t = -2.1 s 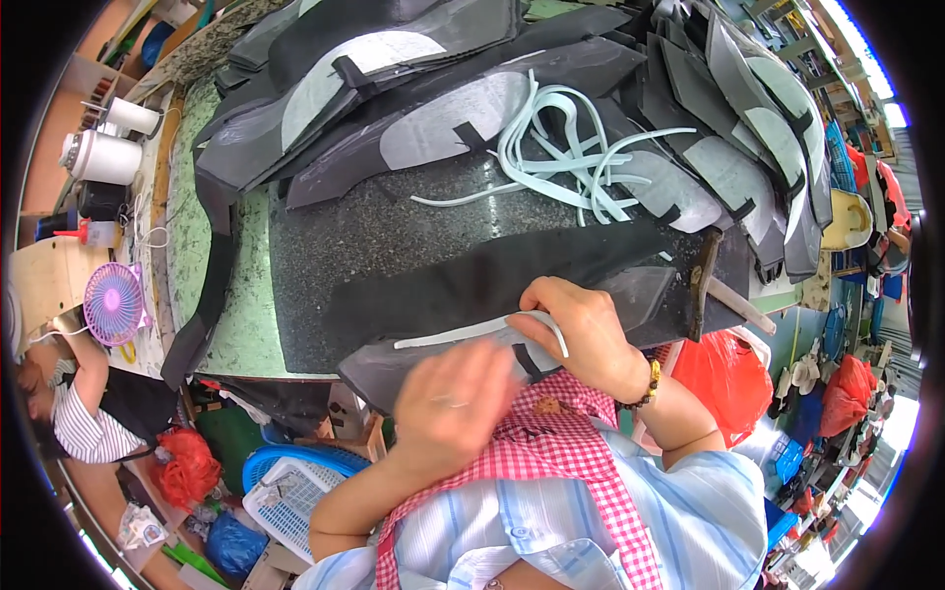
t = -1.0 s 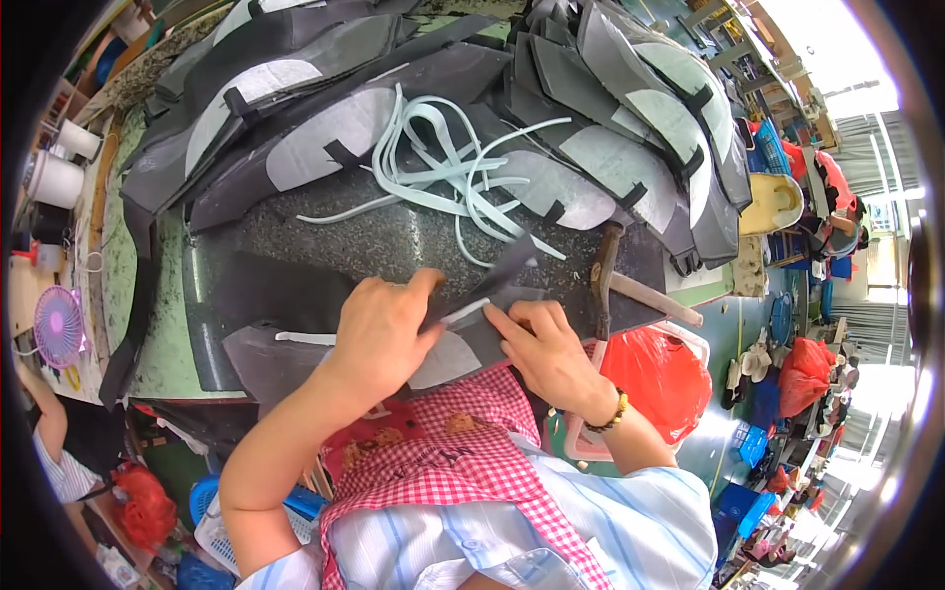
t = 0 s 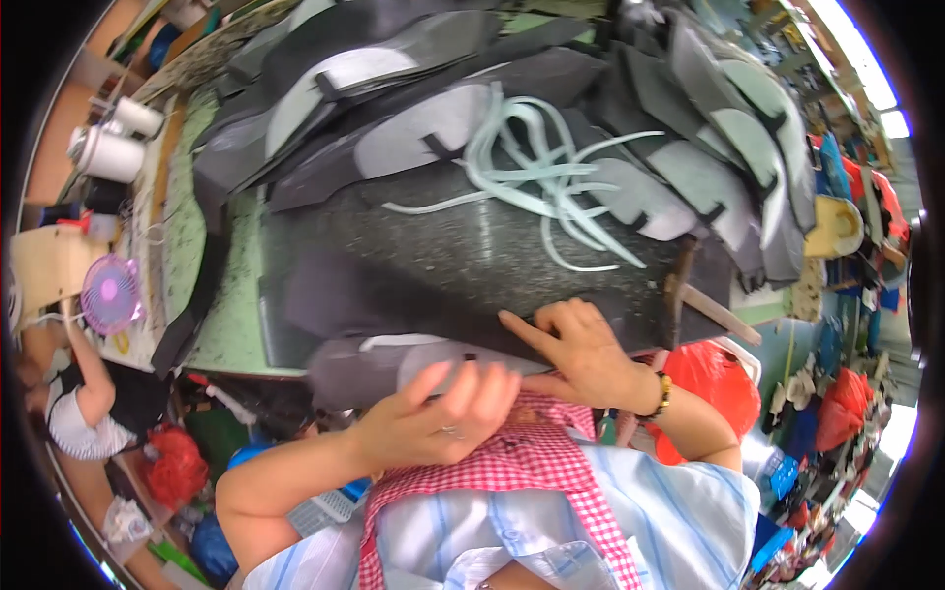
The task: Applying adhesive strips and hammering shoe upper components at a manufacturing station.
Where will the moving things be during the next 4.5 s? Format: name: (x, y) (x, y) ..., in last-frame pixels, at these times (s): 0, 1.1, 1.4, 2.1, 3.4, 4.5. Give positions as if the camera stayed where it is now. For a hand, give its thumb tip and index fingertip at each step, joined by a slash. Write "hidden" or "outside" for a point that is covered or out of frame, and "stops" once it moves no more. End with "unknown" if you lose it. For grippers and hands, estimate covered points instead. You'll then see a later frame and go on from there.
black and grey shoe upper: (465, 336) (467, 359) (465, 355) (459, 358) hidden hidden
stack of black and grey shoe uppers: (362, 91) (362, 91) (362, 91) (362, 91) (368, 82) (267, 79)
bundle of pale blue foam strips: (534, 165) (534, 165) (534, 165) (534, 165) (441, 157) (505, 108)
left hand: (478, 391)/(481, 358) (335, 315)/(339, 318) (331, 302)/(323, 302) (448, 401)/(458, 375) (305, 27)/(297, 59) (319, 117)/(305, 69)
right hand: (529, 384)/(512, 323) (433, 396)/(414, 353) (431, 397)/(403, 350) (549, 403)/(522, 360) (435, 156)/(434, 123) (527, 35)/(527, 12)

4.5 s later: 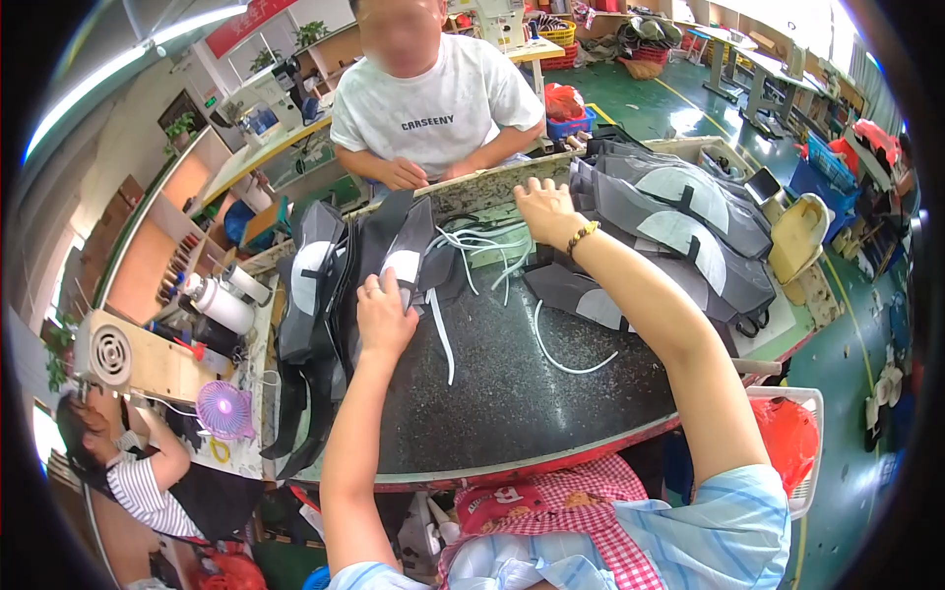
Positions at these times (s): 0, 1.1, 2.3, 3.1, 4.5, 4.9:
stack of black and grey shoe uppers: (362, 273) (356, 319) stops
black and grey shoe upper: hidden (517, 422) (515, 436) (524, 434) (531, 441) (513, 452)
pale blue foam strip: hidden (566, 302) (511, 448) (522, 444) (473, 445) (468, 459)
left hand: (403, 302)/(389, 267) (523, 483)/(529, 463) (458, 462)/(448, 463) (541, 485)/(539, 441) (550, 479)/(559, 457) (496, 495)/(500, 467)
right hand: (529, 218)/(525, 199) (538, 291)/(524, 305) (540, 443)/(547, 431) (588, 420)/(609, 391) (581, 474)/(563, 417) (551, 476)/(529, 442)

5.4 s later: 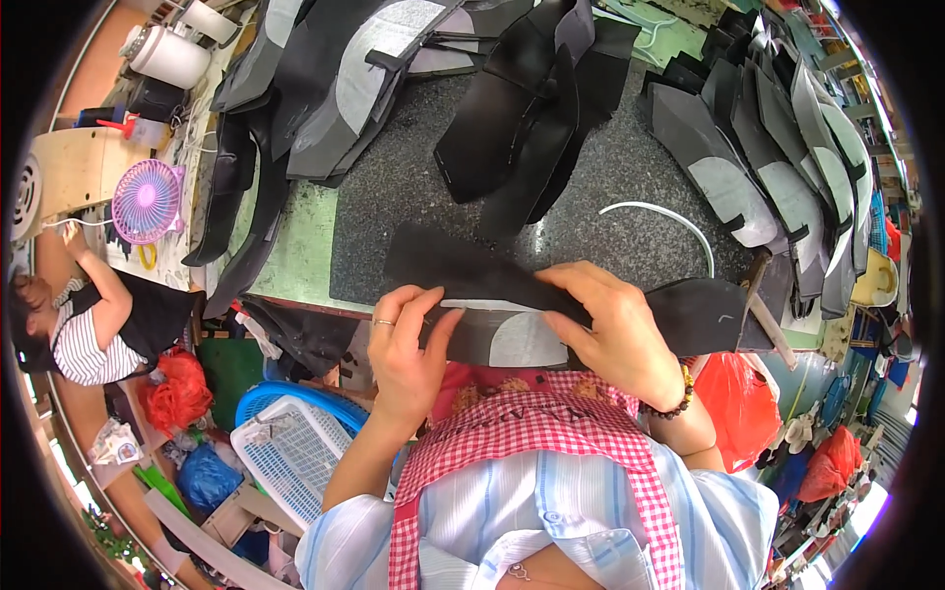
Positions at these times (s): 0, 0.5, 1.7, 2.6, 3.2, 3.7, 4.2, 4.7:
black and grey shoe upper: (532, 307) (536, 301) (543, 300) (552, 319) (554, 328) (567, 335) (553, 328) (556, 320)
left hand: (452, 316)/(438, 292) (456, 322)/(441, 317) (474, 319)/(457, 307) (526, 371)/(520, 322) (483, 372)/(464, 325) (413, 312)/(399, 321) (405, 305)/(389, 306) (493, 333)/(453, 290)
right hand: (552, 311)/(546, 276) (566, 297)/(559, 259) (561, 337)/(524, 303) (565, 355)/(558, 314) (526, 364)/(498, 327) (516, 369)/(495, 330) (502, 376)/(469, 336) (591, 381)/(573, 333)

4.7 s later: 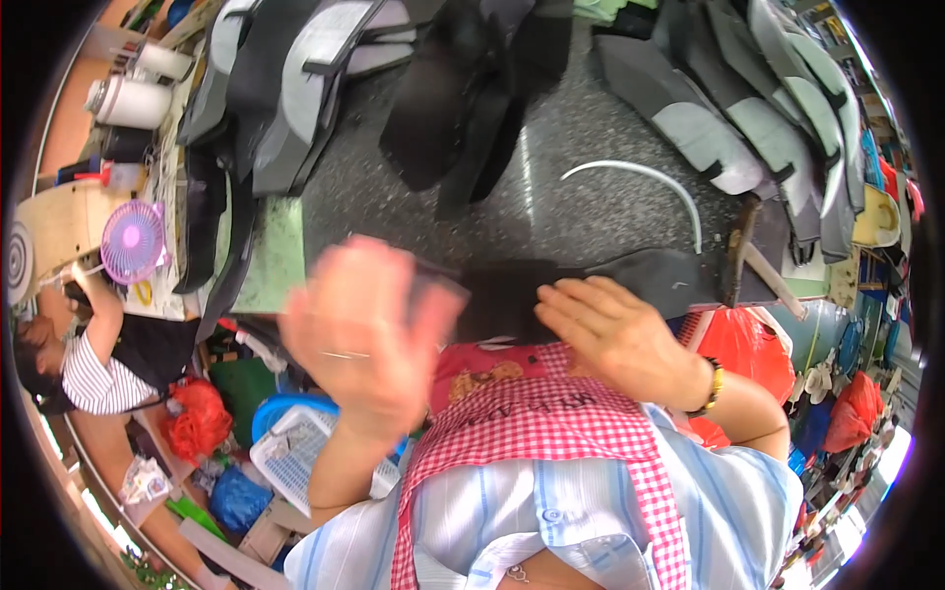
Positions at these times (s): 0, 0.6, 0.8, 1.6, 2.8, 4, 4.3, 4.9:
black and grey shoe upper: (524, 298) (509, 301) (283, 242) (199, 224) (209, 252) stops
black and grey shoe upper: hidden hidden hidden hidden (437, 55) (513, 168) (504, 208) (534, 251)
pale blue foam strip: (653, 173) (653, 173) (653, 173) (653, 173) (588, 129) (625, 165) (610, 242) (628, 266)
left hand: (459, 321)/(408, 284) (505, 349)/(519, 320) (301, 282)/(293, 259) (213, 288)/(201, 260) (447, 103)/(456, 49) (476, 218)/(498, 176) (502, 282)/(516, 251) (552, 347)/(547, 292)
right hand: (576, 355)/(547, 309) (633, 325)/(618, 270) (691, 275)/(696, 228) (611, 259)/(602, 231) (585, 102)/(597, 87) (657, 120)/(619, 178) (660, 293)/(656, 304) (604, 308)/(589, 305)

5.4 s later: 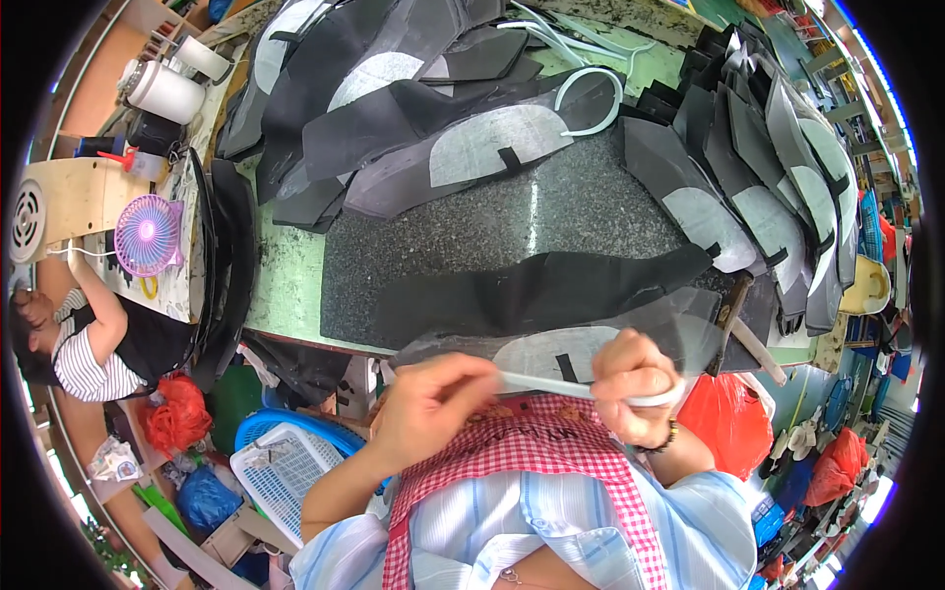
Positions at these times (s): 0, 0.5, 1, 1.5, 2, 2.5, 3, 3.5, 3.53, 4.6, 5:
black and grey shoe upper: (546, 322) (546, 322) (546, 314) (555, 310) (549, 312) (556, 312) (570, 334) (564, 333) (574, 332) (529, 341) (553, 348)
pale blue foam strip: (569, 388) (536, 337) (546, 331) (543, 332) (539, 327) (611, 321) (463, 322) (456, 332) (467, 330) hidden hidden
left hand: (487, 373)/(489, 369) (451, 344)/(444, 349) (547, 397)/(537, 353) (557, 370)/(572, 323) (551, 368)/(581, 325) (592, 323)/(587, 288) (575, 350)/(597, 323) (582, 355)/(598, 327) (584, 356)/(597, 328) (459, 369)/(443, 320) (401, 264)/(399, 264)
right hand: (582, 392)/(582, 383) (564, 337)/(575, 328) (598, 335)/(603, 319) (627, 317)/(633, 304) (633, 307)/(651, 295) (637, 372)/(628, 327) (673, 313)/(662, 303) (632, 375)/(634, 304) (613, 394)/(624, 306) (501, 380)/(488, 336) (490, 383)/(487, 336)

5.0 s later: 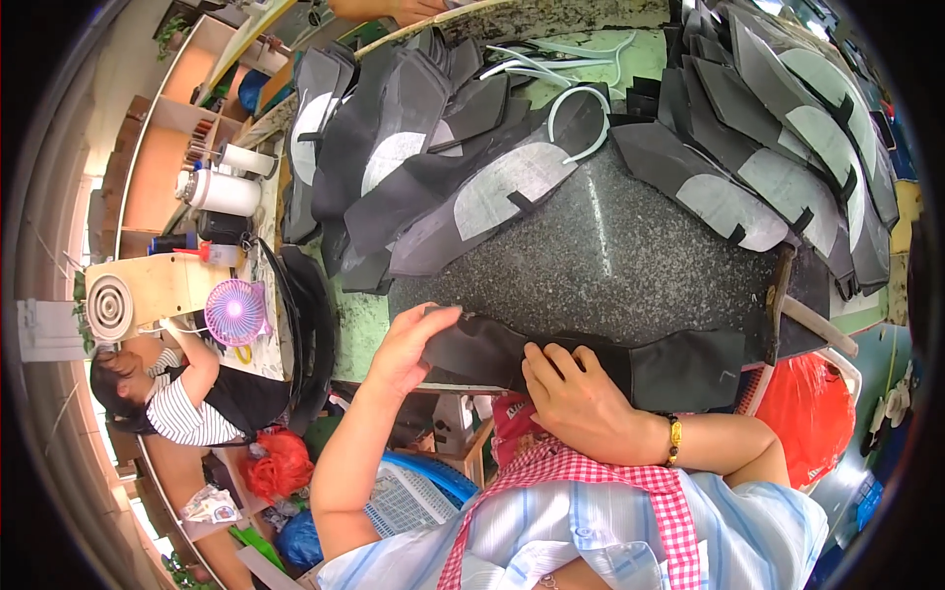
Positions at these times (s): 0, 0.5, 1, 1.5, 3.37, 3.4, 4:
black and grey shoe upper: (583, 366) (576, 366) (570, 360) (571, 371) (308, 332) stops
black and grey shoe upper: (502, 186) (502, 186) (502, 186) (502, 186) (414, 126) (430, 145) (562, 322)
pale blue foam strip: (583, 91) (583, 91) (583, 91) (583, 91) (742, 320) (757, 338) (620, 392)
left hand: (454, 310)/(454, 310) (456, 319)/(440, 312) (554, 406)/(548, 368) (565, 401)/(563, 386) (476, 234)/(478, 212) (487, 256)/(487, 223) (523, 392)/(528, 372)
right hand: (547, 404)/(538, 362) (540, 411)/(510, 353) (604, 422)/(585, 373) (689, 388)/(677, 351) (727, 308)/(720, 305) (741, 342)/(733, 334) (637, 383)/(612, 393)

